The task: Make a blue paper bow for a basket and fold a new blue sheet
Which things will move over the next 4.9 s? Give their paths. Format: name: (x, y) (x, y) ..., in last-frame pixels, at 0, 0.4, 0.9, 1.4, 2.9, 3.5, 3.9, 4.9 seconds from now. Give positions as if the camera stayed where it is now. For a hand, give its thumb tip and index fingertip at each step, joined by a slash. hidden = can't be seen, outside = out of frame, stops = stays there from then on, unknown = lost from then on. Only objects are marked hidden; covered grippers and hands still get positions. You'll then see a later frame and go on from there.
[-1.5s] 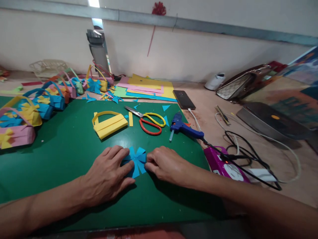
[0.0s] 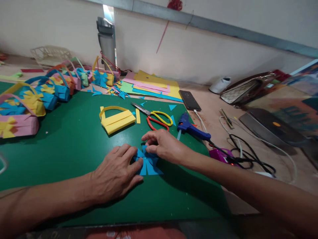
right hand: (147, 148)/(142, 143) (148, 149)/(146, 152) (152, 152)/(148, 157) (146, 146)/(147, 151) (145, 150)/(146, 154) (152, 156)/(149, 159) (154, 159)/(150, 160) (161, 160)/(157, 164)

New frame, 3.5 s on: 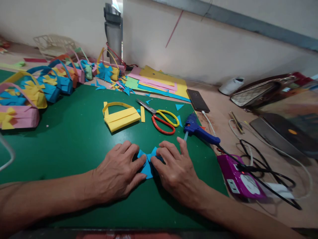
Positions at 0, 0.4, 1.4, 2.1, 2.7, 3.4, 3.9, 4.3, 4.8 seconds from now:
left hand: (145, 173)/(144, 161) (145, 173)/(144, 160) (145, 175)/(148, 159) (145, 175)/(147, 159) (144, 176)/(149, 162) (145, 175)/(148, 162) (145, 174)/(148, 165) (135, 143)/(136, 142) (137, 146)/(138, 146)
right hand: (157, 159)/(152, 161) (159, 162)/(154, 162) (167, 164)/(161, 167) (157, 169)/(151, 162) (159, 170)/(152, 163) (160, 165)/(149, 154) (157, 165)/(147, 155) (156, 166)/(145, 154) (154, 166)/(144, 154)

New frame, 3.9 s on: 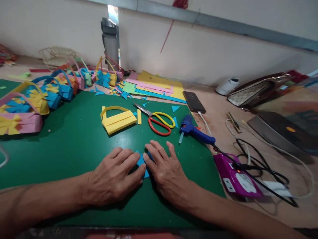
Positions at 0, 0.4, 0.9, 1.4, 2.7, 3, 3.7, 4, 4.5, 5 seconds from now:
blue paper bow: (143, 163) (140, 163) (140, 164) (139, 162) (144, 162) (144, 159) (151, 163) (150, 165) (151, 168) (148, 166)
left hand: (140, 174)/(144, 165) (130, 144)/(132, 143) (132, 146)/(133, 147) (133, 149)/(122, 158) (151, 156)/(146, 155) (148, 151)/(141, 154) (155, 161)/(146, 162) (153, 162)/(146, 162) (155, 162)/(147, 160) (153, 160)/(145, 160)
right hand: (153, 165)/(143, 155) (152, 166)/(142, 155) (150, 167)/(141, 155) (152, 169)/(139, 154) (155, 162)/(142, 147) (161, 160)/(146, 140) (152, 155)/(153, 130) (152, 159)/(152, 131) (156, 151)/(153, 133) (155, 157)/(152, 134)

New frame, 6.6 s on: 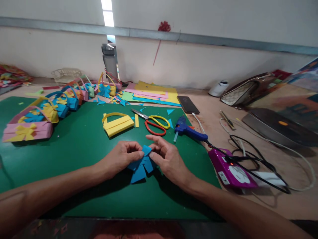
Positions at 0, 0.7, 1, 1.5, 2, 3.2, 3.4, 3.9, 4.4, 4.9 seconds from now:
blue paper bow: (143, 163) (142, 164) (143, 160) (145, 153) (144, 149) (144, 161) stops
yellow paper basket: (119, 125) (119, 125) (119, 125) (119, 125) (119, 125) (119, 125) (116, 126) (116, 121) (128, 134) (139, 120)
left hand: (148, 154)/(140, 157) (147, 158)/(140, 161) (146, 147)/(140, 159) (146, 151)/(142, 154) (144, 147)/(142, 150) (102, 118)/(102, 119) (104, 120)/(104, 121) (97, 112)/(94, 113) (129, 122)/(135, 124) (137, 118)/(145, 121)
right hand: (149, 153)/(144, 136) (150, 149)/(145, 136) (149, 152)/(146, 134) (154, 143)/(153, 130) (148, 147)/(148, 150) (135, 135)/(128, 119) (129, 134)/(113, 117) (127, 125)/(113, 109) (136, 125)/(121, 122) (189, 98)/(185, 84)

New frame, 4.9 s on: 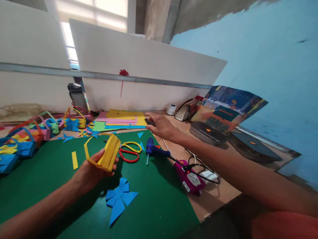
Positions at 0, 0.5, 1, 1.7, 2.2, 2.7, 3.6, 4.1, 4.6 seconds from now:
yellow paper basket: (109, 153) (110, 157) (87, 167) (93, 169) stops
blue hot glue gun: (156, 149) (151, 146) (141, 145) (133, 180) (132, 180) (132, 181) (131, 182) (131, 181) hidden
left hand: (108, 151)/(116, 152) (108, 153)/(118, 156) (85, 157)/(99, 162) (88, 158)/(105, 165) (89, 160)/(106, 163) (89, 161)/(106, 163) (90, 162)/(108, 161) (90, 162)/(107, 164) (91, 159)/(104, 168)
right hand: (147, 126)/(143, 116) (160, 152)/(150, 140) (132, 155)/(134, 154) (119, 192)/(119, 178) (120, 193)/(118, 180) (121, 194)/(119, 180) stops

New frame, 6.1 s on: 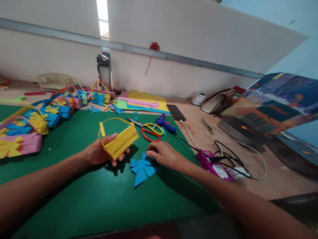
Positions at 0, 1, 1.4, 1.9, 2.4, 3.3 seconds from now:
blue paper bow: (143, 168) (130, 150) (128, 150) (129, 152) stops
yellow paper basket: (122, 142) (120, 145) (120, 146) (119, 148) (119, 150) (119, 152)
left hand: (118, 134)/(129, 144) (120, 135)/(132, 140) (120, 137)/(133, 141) (121, 138)/(133, 142) (122, 140)/(134, 142) (123, 141)/(134, 144)
right hand: (146, 154)/(148, 156) (136, 145)/(137, 143) (135, 145)/(134, 141) (135, 147)/(131, 138) (134, 148)/(131, 139) (133, 148)/(133, 140)

